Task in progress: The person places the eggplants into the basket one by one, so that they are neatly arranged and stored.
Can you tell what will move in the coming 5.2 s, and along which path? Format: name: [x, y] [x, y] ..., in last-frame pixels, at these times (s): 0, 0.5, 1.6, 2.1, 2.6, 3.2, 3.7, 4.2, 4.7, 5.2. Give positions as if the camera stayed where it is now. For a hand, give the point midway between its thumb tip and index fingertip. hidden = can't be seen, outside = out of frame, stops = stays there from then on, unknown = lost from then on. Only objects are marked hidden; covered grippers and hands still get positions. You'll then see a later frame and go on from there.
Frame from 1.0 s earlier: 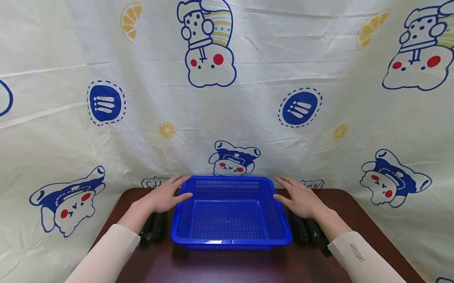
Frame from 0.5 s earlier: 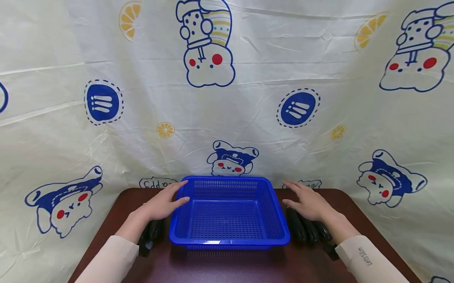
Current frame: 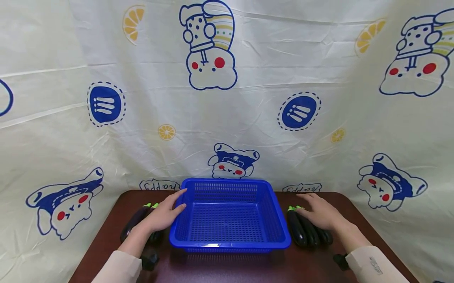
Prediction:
dark purple eggplant: [323, 233] [323, 233] [318, 227] [316, 224] [314, 217] [298, 204] [283, 200] [270, 204] [264, 206] [260, 209]
right hand: [302, 201] [312, 209] [318, 218] [319, 216] [318, 211] [301, 202] [284, 200] [271, 200] [265, 203] [261, 206]

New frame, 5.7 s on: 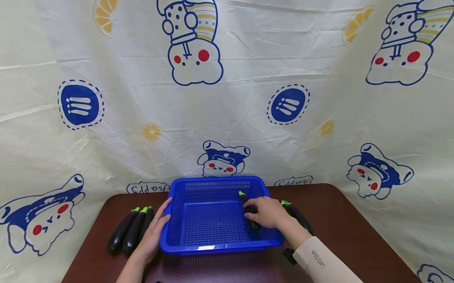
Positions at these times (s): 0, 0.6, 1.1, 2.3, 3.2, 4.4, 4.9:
right hand: [252, 210] [252, 216] [251, 216] [252, 215] [251, 209] [297, 201] [302, 213]

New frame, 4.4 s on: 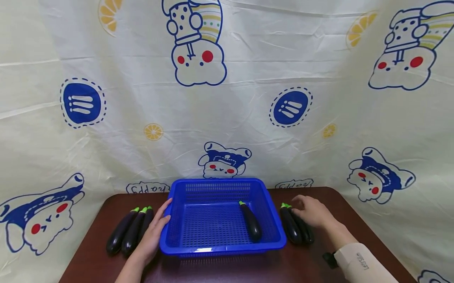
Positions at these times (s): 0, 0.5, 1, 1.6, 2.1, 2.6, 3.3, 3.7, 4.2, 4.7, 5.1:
dark purple eggplant: [303, 226] [302, 227] [304, 225] [302, 217] [299, 215] [292, 209] [280, 199] [270, 202] [259, 206] [253, 208] [247, 210]
right hand: [298, 204] [302, 216] [305, 215] [304, 210] [299, 208] [291, 202] [279, 194] [269, 195] [258, 200] [252, 203] [247, 206]

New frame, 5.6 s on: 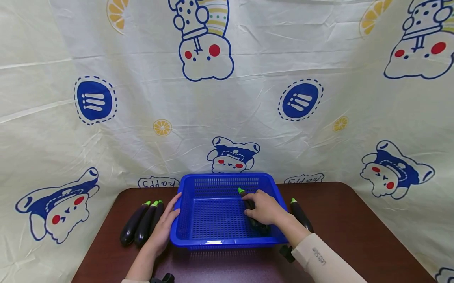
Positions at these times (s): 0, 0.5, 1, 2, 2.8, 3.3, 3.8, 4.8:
right hand: [251, 205] [248, 208] [247, 211] [249, 212] [255, 206] [276, 191] [297, 192] [303, 208]

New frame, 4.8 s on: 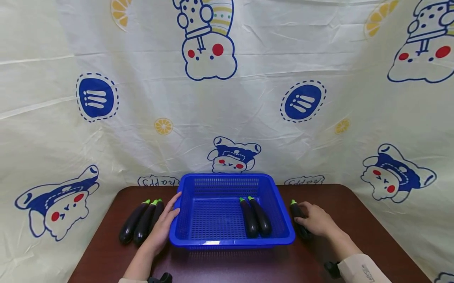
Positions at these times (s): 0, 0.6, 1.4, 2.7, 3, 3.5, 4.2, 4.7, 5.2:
dark purple eggplant: [301, 219] [299, 219] [299, 218] [299, 206] [297, 203] [292, 200] [278, 200] [268, 201] [259, 204]
right hand: [304, 209] [302, 211] [303, 211] [301, 198] [299, 196] [293, 192] [277, 193] [267, 196] [258, 199]

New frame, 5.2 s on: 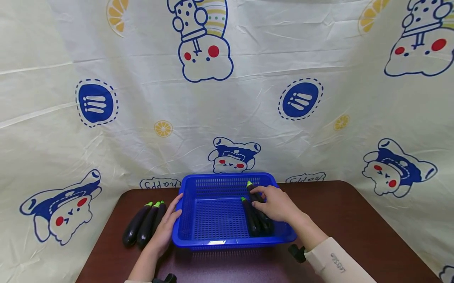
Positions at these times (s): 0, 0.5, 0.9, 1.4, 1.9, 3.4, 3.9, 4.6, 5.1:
dark purple eggplant: [260, 203] [251, 206] [245, 209] [239, 212] [238, 216] stops
right hand: [259, 197] [250, 201] [245, 204] [239, 206] [239, 209] [239, 209] [242, 204] [251, 197] [263, 194]

